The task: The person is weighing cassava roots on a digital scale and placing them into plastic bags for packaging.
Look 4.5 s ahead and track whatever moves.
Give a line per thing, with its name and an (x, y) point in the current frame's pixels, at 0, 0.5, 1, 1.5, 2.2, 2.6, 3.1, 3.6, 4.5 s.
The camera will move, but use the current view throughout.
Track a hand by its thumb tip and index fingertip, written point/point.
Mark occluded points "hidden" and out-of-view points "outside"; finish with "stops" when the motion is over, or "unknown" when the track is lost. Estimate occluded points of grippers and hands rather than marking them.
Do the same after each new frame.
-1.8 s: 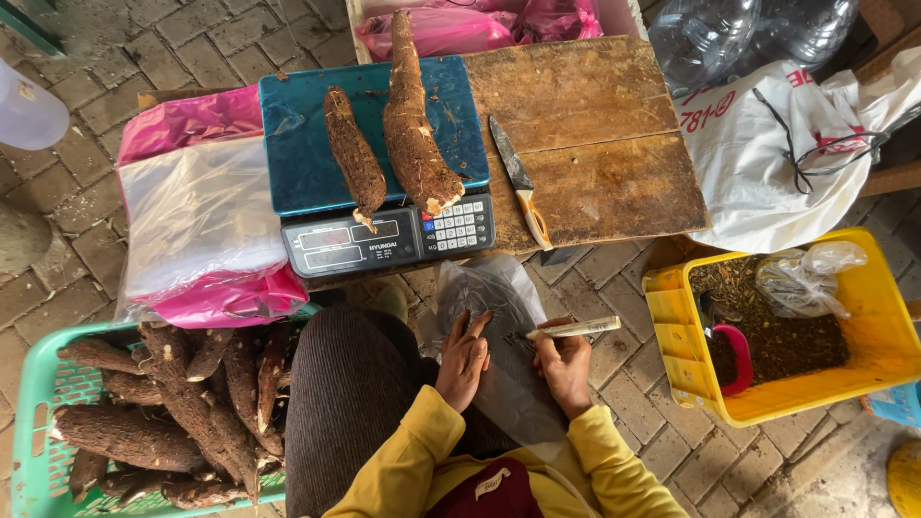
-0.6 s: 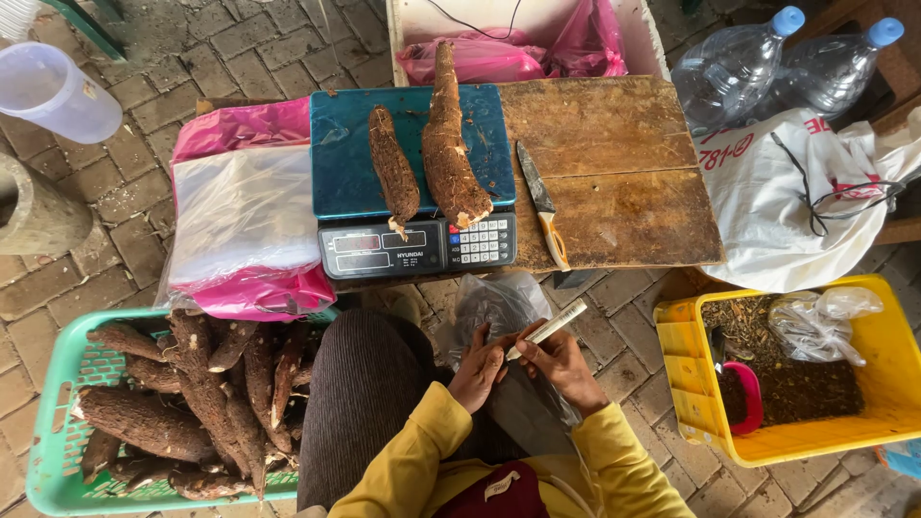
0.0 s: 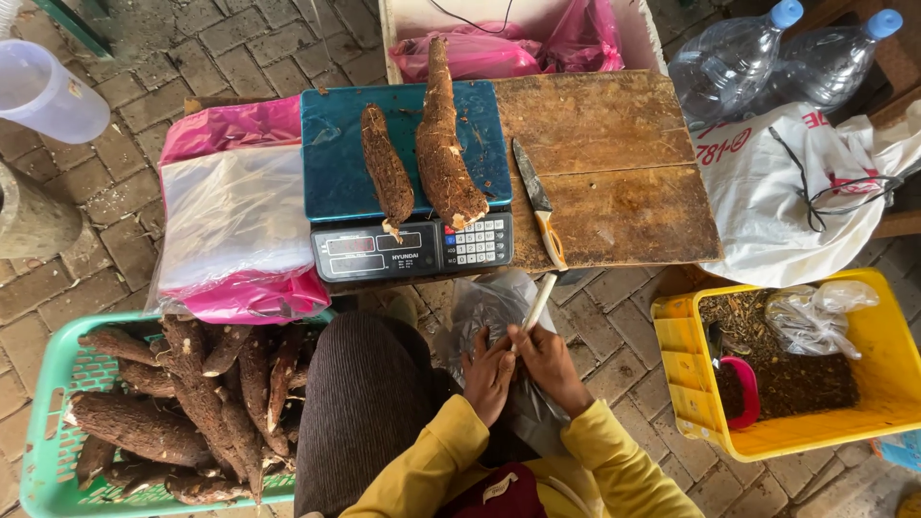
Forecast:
white marker pen: (537, 307) (526, 208) hidden hidden hidden hidden hidden hidden hidden
large cassava root: (443, 145) (443, 145) (443, 145) (443, 145) (443, 145) (443, 145) (443, 145) (461, 180) (545, 253)
clear plastic bag: (504, 338) (510, 351) (504, 364) (477, 377) (449, 389) (449, 380) (408, 387) (411, 385) (396, 365)
left hand: (510, 354)/(518, 357) (482, 359)/(448, 341) (468, 336)/(469, 346) (466, 372)/(465, 362) (461, 430)/(372, 363) (411, 373)/(414, 365) (320, 426)/(334, 433) (347, 437)/(363, 444) (370, 394)/(378, 317)
right hand: (515, 329)/(519, 343) (531, 247)/(533, 233) (516, 305)/(525, 293) (465, 399)/(476, 368) (516, 321)/(510, 312) (500, 339)/(487, 324) (498, 402)/(482, 363) (480, 182)/(486, 186) (494, 365)/(468, 265)

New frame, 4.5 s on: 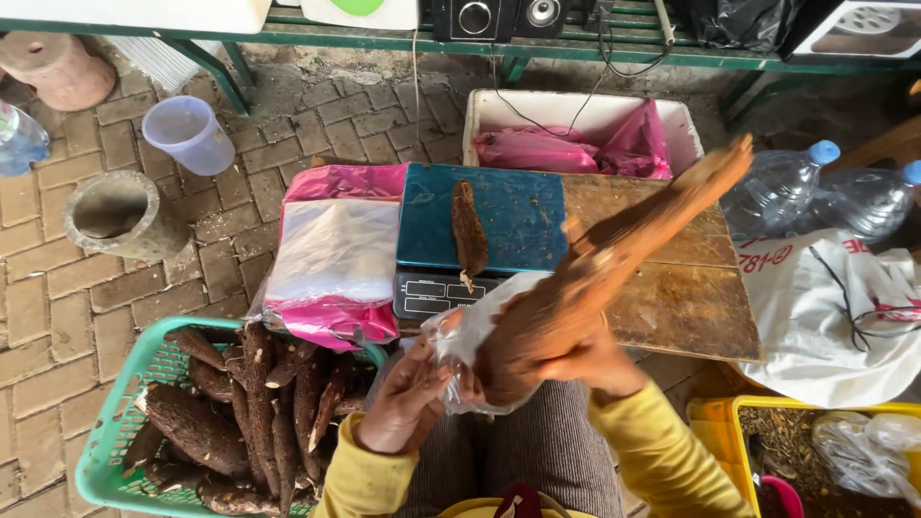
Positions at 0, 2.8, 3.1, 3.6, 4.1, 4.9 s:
clear plastic bag: (475, 348) (420, 453) (442, 463) (460, 514) (482, 483) (489, 445)
right hand: (549, 365)/(532, 288) (542, 508)/(557, 482) outside/(525, 478) outside outside/(445, 504) (469, 411)/(444, 431)

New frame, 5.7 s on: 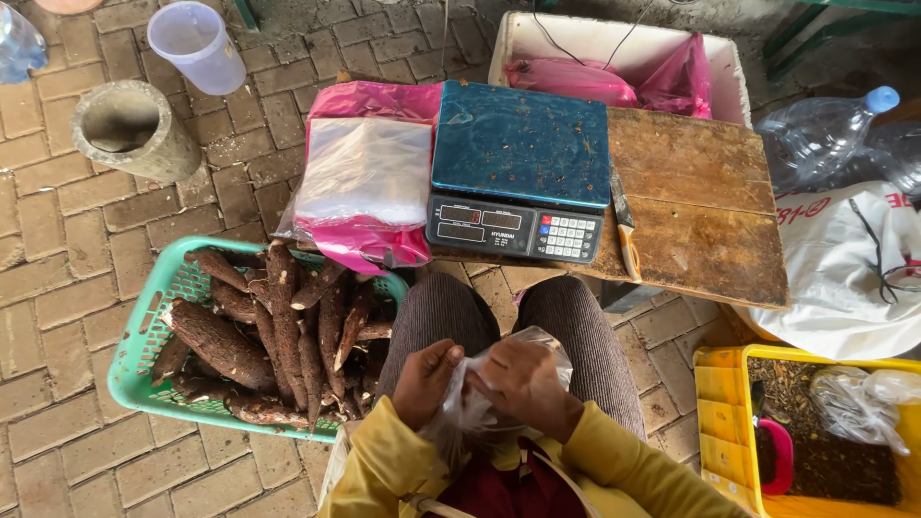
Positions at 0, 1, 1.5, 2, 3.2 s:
clear plastic bag: (497, 391) (507, 390) (514, 379) stops
left hand: (458, 351)/(461, 373) (502, 384)/(496, 367) (501, 401)/(494, 368) (505, 413)/(509, 404) (500, 412)/(505, 406)
right hand: (470, 379)/(490, 381) (508, 362)/(495, 370) (522, 369)/(503, 377) (513, 415)/(511, 410) (508, 406)/(512, 397)

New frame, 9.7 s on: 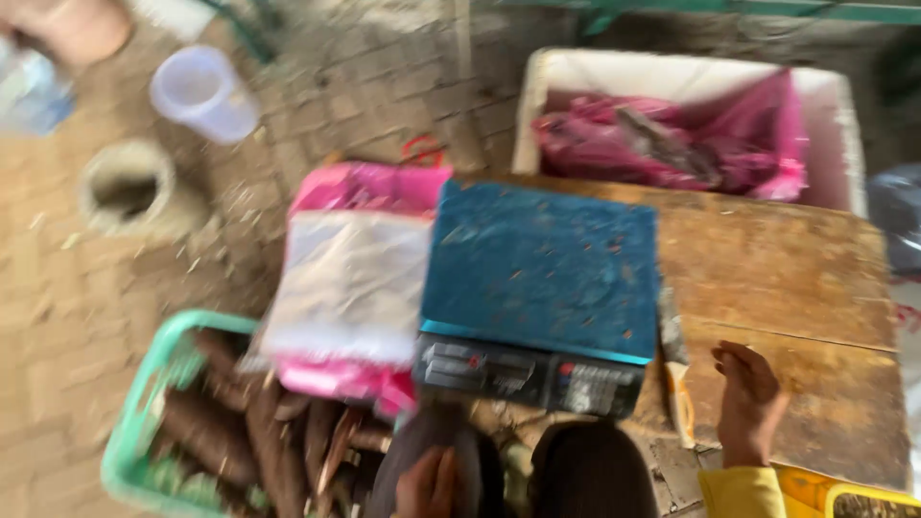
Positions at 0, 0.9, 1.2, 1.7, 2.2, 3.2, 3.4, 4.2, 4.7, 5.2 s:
clear plastic bag: hidden hidden hidden hidden (357, 265) (378, 248) (379, 252) (374, 259) (343, 325) (457, 461)
left hand: (453, 451)/(459, 453) (389, 367)/(385, 358) (381, 384)/(381, 376) (394, 375)/(391, 367) (391, 359)/(383, 330) (414, 351)/(387, 309) (412, 351)/(384, 303) (411, 331)/(401, 298) (430, 306)/(427, 282) (415, 450)/(422, 398)
right hand: (724, 358)/(724, 344) (408, 392)/(399, 383) (416, 311)/(406, 305) (392, 306)/(391, 301) (386, 311)/(390, 308) (395, 295)/(399, 288) (396, 287)/(400, 284) (394, 298)/(403, 293) (349, 472)/(362, 469) (646, 444)/(630, 429)

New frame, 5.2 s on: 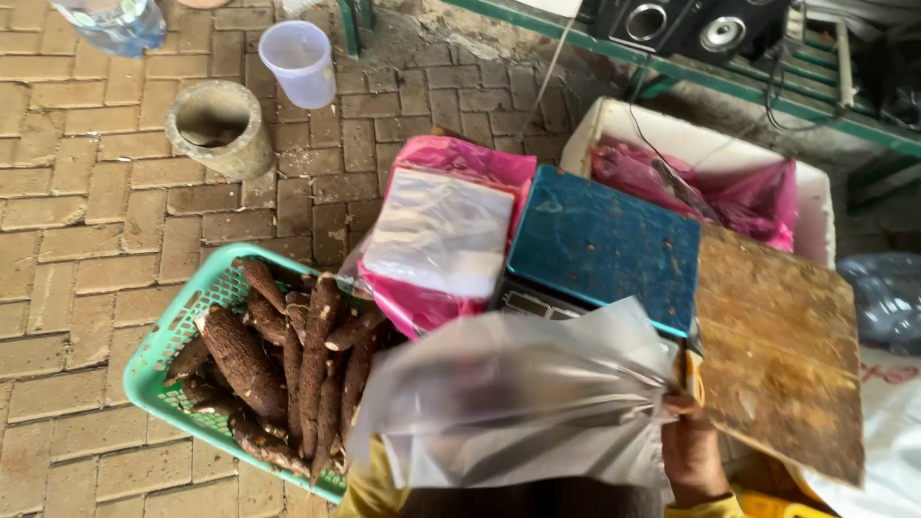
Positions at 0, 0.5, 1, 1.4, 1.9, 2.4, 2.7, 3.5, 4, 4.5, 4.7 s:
clear plastic bag: (518, 400) (593, 491) (604, 505) (631, 483) (631, 506) (618, 490) (622, 484) outside outside (454, 500) (447, 498)
left hand: (486, 384)/(486, 348) (551, 475)/(548, 464) (561, 516)/(560, 515) (553, 432)/(557, 417) outside outside/(583, 507) outside (319, 440)/(316, 437) (365, 393)/(361, 376) (375, 371)/(365, 367) (370, 375)/(361, 371)
right hand: (678, 402)/(664, 392) outside (634, 477)/(659, 453) (728, 462)/(713, 462) outside/(712, 504) (618, 502)/(633, 458) (607, 458)/(627, 413) outside (462, 511)/outside (477, 511)/outside (474, 507)/outside

